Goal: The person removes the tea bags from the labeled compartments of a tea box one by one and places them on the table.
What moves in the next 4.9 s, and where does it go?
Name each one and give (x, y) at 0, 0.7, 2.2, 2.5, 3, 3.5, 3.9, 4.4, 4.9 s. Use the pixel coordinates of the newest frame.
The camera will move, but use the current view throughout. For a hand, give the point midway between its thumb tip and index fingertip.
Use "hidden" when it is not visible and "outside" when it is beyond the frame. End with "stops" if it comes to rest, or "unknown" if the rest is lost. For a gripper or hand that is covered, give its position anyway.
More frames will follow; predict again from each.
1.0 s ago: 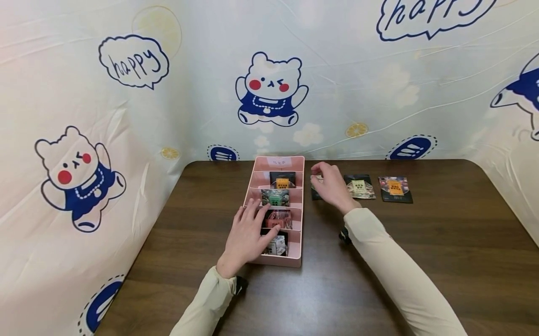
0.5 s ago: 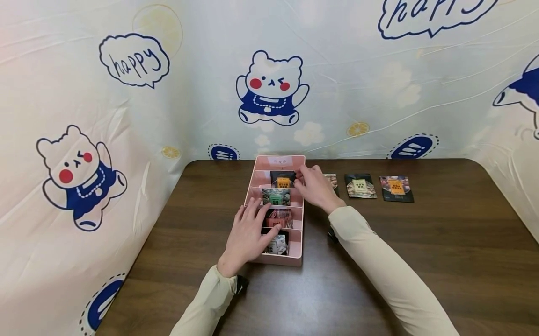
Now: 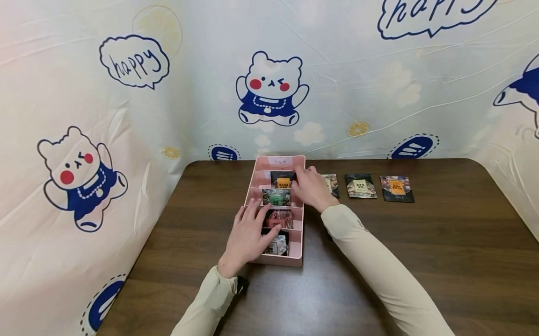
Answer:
black tea bag with orange label: (283, 181) (282, 183) (287, 183) (289, 181) (291, 176) (295, 170) (302, 166) (308, 167) (315, 169)
right hand: (286, 177) (285, 177) (288, 181) (290, 178) (292, 171) (298, 165) (306, 162) (311, 161) (318, 162)

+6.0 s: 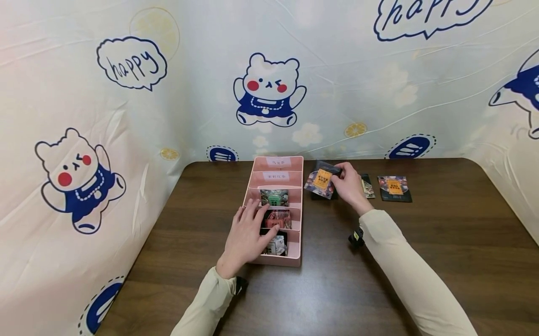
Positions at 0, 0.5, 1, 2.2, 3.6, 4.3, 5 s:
black tea bag with orange label: (323, 179) (322, 190) (321, 200) (322, 217) (320, 219) (324, 215) (324, 215)
right hand: (326, 171) (324, 180) (323, 188) (323, 203) (323, 200) (303, 184) (281, 191)

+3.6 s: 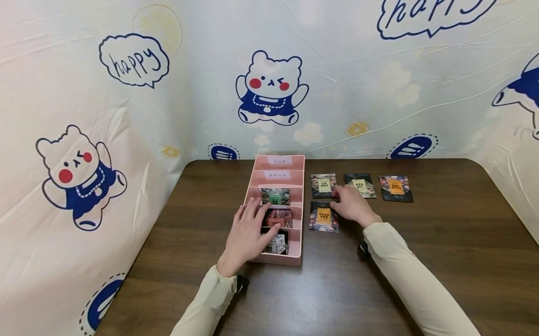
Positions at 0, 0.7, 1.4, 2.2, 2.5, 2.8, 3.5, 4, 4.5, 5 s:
right hand: (325, 200) (304, 183) (283, 190) (278, 192) (276, 195) (275, 197) (276, 196) (277, 194) (282, 195) (285, 191)

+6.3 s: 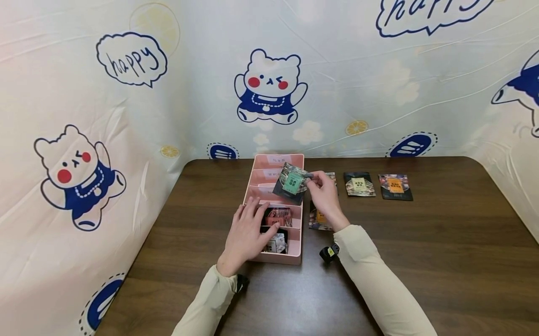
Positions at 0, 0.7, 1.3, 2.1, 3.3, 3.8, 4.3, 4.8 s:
black tea bag with green label: (292, 183) (301, 186) (314, 192) (329, 193) (355, 199) (359, 205) (364, 209) (365, 216)
right hand: (300, 178) (307, 179) (321, 183) (335, 184) (360, 188) (364, 194) (369, 199) (370, 207)

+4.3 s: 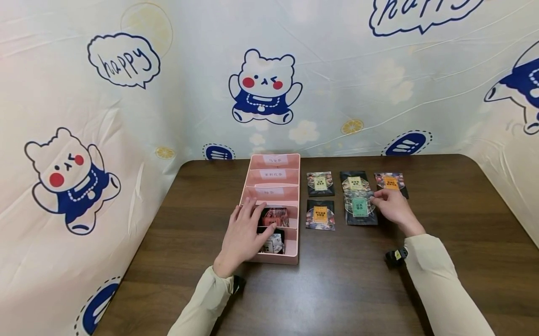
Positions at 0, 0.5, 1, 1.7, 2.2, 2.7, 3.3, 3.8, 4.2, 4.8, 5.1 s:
right hand: (365, 198) (366, 206) (367, 211) (368, 212) (366, 207) (343, 197) (300, 198) (280, 212) (275, 216) stops

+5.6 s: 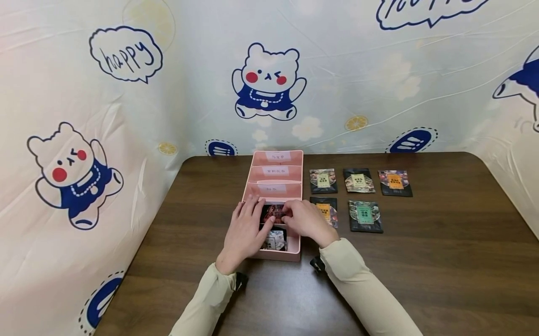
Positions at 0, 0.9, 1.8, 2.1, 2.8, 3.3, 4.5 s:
right hand: (275, 217) (275, 216) (276, 213) (276, 212) (278, 211) (280, 210) (285, 201)

